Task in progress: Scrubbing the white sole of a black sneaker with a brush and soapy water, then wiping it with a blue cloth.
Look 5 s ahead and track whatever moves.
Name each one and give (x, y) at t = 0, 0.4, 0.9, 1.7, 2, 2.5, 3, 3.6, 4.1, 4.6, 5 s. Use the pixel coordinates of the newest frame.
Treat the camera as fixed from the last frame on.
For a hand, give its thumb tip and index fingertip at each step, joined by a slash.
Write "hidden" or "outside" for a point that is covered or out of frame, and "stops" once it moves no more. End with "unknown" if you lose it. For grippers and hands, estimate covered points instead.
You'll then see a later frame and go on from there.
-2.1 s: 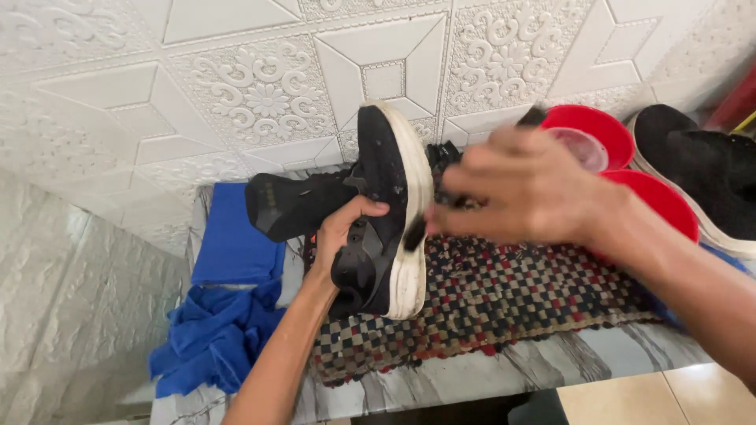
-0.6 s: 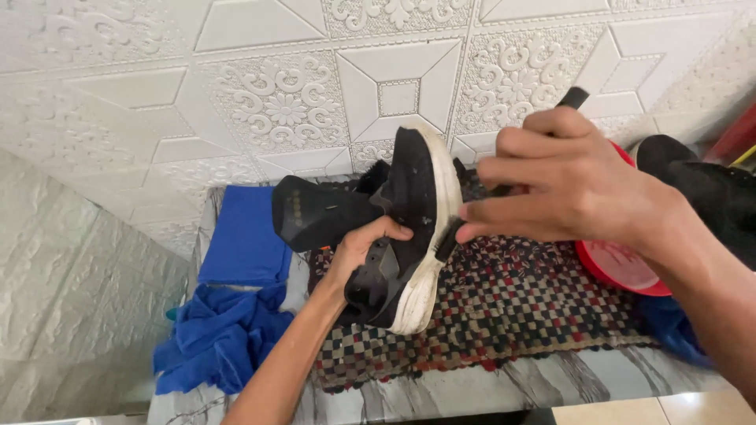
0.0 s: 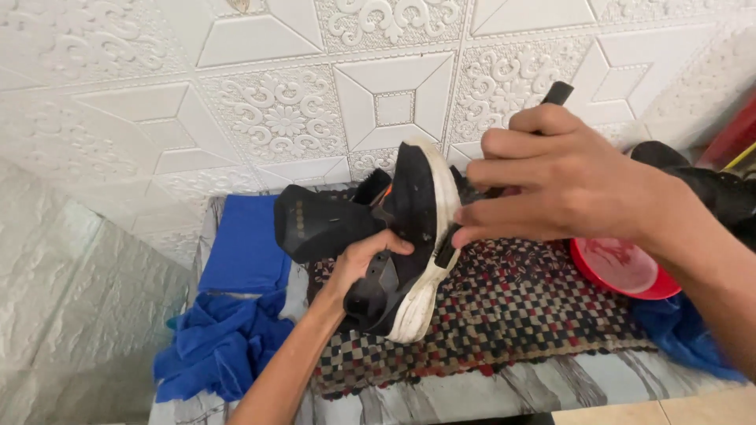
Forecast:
black sneaker with white sole: (408, 242) (408, 241) (406, 243) (386, 235) (380, 233) (399, 257) (404, 255) (413, 260) (412, 253) stops
black scrubbing brush: (496, 189) (497, 184) (520, 43) (660, 210) (660, 238) (537, 255) (519, 209) (513, 260) (502, 262) (511, 237) (525, 200)
left hand: (404, 268)/(411, 252) (403, 270)/(411, 254) (401, 265)/(404, 252) (377, 237)/(380, 232) (373, 235)/(373, 230) (396, 249)/(395, 243) (401, 257)/(402, 249) (412, 261)/(410, 256) (407, 259)/(407, 250) stops
right hand: (447, 238)/(474, 215) (450, 239)/(474, 210) (473, 65)/(496, 53) (666, 218)/(656, 202) (673, 248)/(663, 229) (499, 283)/(513, 260) (475, 235)/(499, 221) (466, 276)/(487, 269) (454, 282)/(482, 277) (459, 257)/(488, 255) (475, 222)/(505, 213)

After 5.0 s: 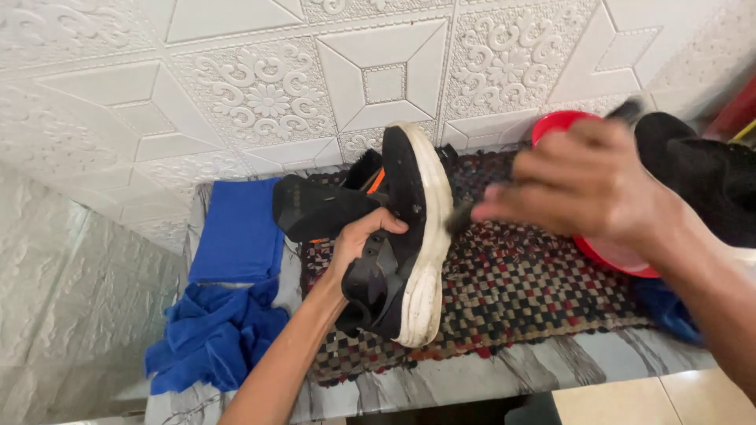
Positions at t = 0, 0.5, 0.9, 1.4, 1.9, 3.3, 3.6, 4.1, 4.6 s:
black sneaker with white sole: (404, 236) (395, 242) (394, 244) (397, 252) (394, 256) (411, 260) (403, 258) (396, 253) (395, 248)
black scrubbing brush: (526, 179) (503, 210) (547, 180) (538, 185) (533, 160) (525, 182) (543, 116) (550, 78) (540, 126)
left hand: (400, 239)/(403, 235) (391, 245)/(393, 234) (390, 243)/(391, 239) (394, 253)/(395, 248) (396, 260)/(396, 253) (403, 267)/(406, 261) (399, 254)/(400, 252) (397, 253)/(399, 243) (394, 240)/(396, 229)
right hand: (472, 205)/(504, 194) (449, 247)/(474, 230) (469, 213)/(503, 201) (466, 222)/(492, 200) (472, 196)/(493, 175) (467, 239)/(510, 223) (483, 174)/(492, 155) (526, 96)/(525, 87) (475, 179)/(494, 172)

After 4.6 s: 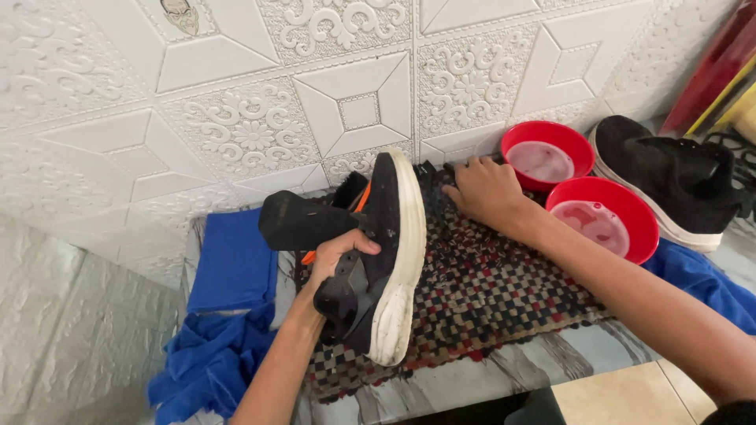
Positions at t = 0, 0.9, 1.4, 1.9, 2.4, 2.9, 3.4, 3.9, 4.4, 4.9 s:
black sneaker with white sole: (378, 260) (382, 261) (374, 256) (376, 259) (392, 264) (394, 264) (397, 265) (383, 261) (374, 253) (381, 248)
black scrubbing brush: (483, 137) (478, 206) stops
black toothbrush-style brush: (450, 175) (579, 152) (633, 227) (625, 211) (477, 182) (479, 156) (470, 165) (468, 231) (475, 212) (482, 193)
left hand: (375, 252)/(377, 242) (375, 263)/(377, 254) (364, 265)/(369, 255) (372, 266)/(376, 256) (384, 276)/(385, 267) (387, 280)/(388, 269) (389, 278)/(391, 271) (372, 269)/(378, 258) (364, 262)/(369, 256) (372, 257)/(375, 249)
right hand: (449, 189)/(467, 181) (594, 148)/(588, 148) (648, 230)/(648, 226) (651, 223)/(643, 206) (467, 192)/(483, 176) (460, 174)/(483, 157) (455, 192)/(471, 174) (430, 266)/(459, 245) (431, 233)/(455, 219) (444, 210)/(467, 191)

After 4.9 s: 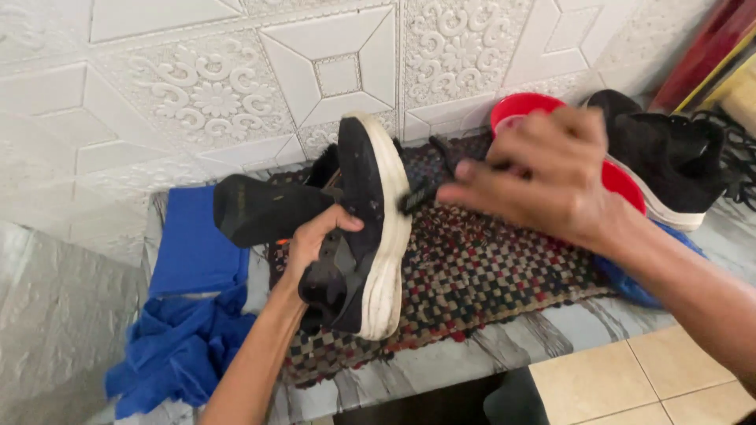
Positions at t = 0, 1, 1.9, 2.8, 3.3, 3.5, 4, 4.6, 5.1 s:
black sneaker with white sole: (364, 230) (372, 233) (366, 245) (353, 240) (344, 231) (350, 232) (350, 230) (348, 224) (335, 223)
black toothbrush-style brush: (478, 174) (455, 218) (466, 122) (440, 149) (458, 123) (442, 189) (427, 102) (443, 154) (439, 175)
left hand: (355, 240)/(358, 231) (363, 249)/(366, 239) (344, 250)/(355, 255) (341, 241)/(350, 236) (338, 228)/(336, 226) (343, 240)/(346, 233) (343, 237)/(347, 231) (336, 222)/(333, 215) (316, 222)/(322, 221)
right hand: (435, 192)/(463, 171) (415, 229)/(410, 221) (429, 138)/(470, 119) (400, 180)/(415, 161) (403, 129)/(445, 120) (399, 200)/(417, 201) (389, 127)/(407, 110) (438, 168)/(450, 161) (692, 249)/(723, 231)

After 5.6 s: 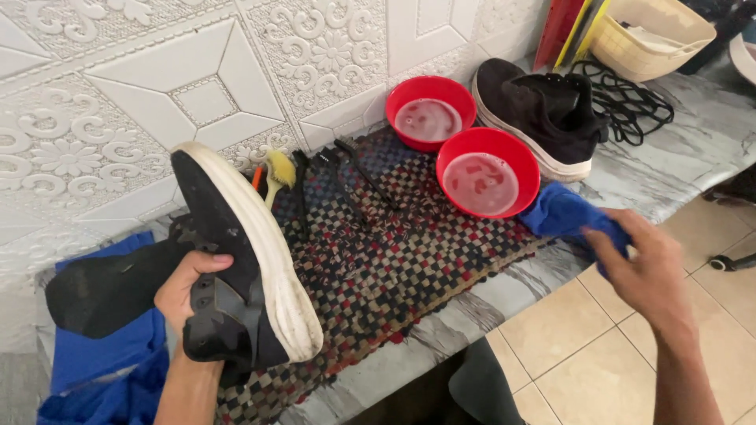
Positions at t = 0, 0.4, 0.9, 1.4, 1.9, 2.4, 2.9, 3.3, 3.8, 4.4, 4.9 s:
black sneaker with white sole: (242, 260) (260, 255) (246, 264) (253, 265) (261, 262) (251, 257) (255, 250) (283, 238) (249, 253) (258, 245) (237, 267)
blue wiping cloth: (575, 222) (505, 249) (253, 232) (243, 197) (324, 272) (238, 207) (332, 289) (326, 249) (289, 258) (238, 230) (268, 250)
left hand: (221, 270)/(227, 263) (252, 273)/(249, 260) (251, 269)/(245, 269) (246, 273)/(245, 270) (253, 273)/(254, 270) (235, 265)/(238, 262) (244, 267)/(232, 245) (262, 294)/(265, 255) (280, 294)/(268, 234) (259, 301)/(257, 267) (234, 291)/(243, 254)
right hand: (588, 233)/(591, 219) (553, 233)/(552, 194) (277, 290)/(250, 286) (263, 229)/(234, 196) (344, 273)/(350, 237) (224, 169)/(205, 140) (344, 243)/(332, 224) (356, 206)/(325, 189) (287, 267)/(271, 268) (243, 219)/(213, 203) (269, 228)/(263, 198)

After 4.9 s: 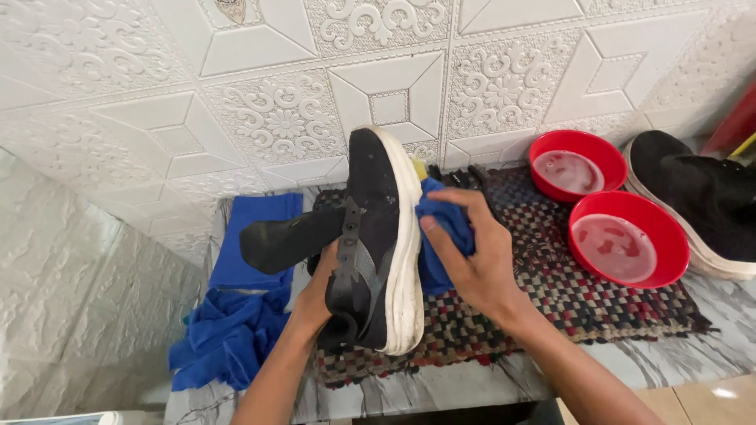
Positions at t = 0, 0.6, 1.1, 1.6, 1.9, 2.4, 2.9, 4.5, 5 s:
black sneaker with white sole: (378, 244) (376, 249) (376, 249) (379, 245) (365, 234) (381, 252) (380, 251) (344, 243) (339, 248)
blue wiping cloth: (443, 234) (447, 258) (427, 208) (429, 201) (446, 247) (438, 189) (436, 194) (428, 318) hidden
left hand: (371, 262)/(385, 236) (349, 276)/(366, 262) (356, 269)/(394, 244) (355, 265)/(391, 226) (338, 258)/(376, 219) (319, 273)/(352, 239) (308, 264)/(345, 229) (257, 247)/(310, 196) (242, 246)/(312, 200)
right hand: (432, 220)/(436, 196) (429, 241)/(434, 224) (413, 205)/(407, 190) (415, 161)/(407, 139) (436, 206)/(432, 187) (431, 211)/(415, 190) (403, 153)/(390, 135) (416, 308)/(398, 289) unknown

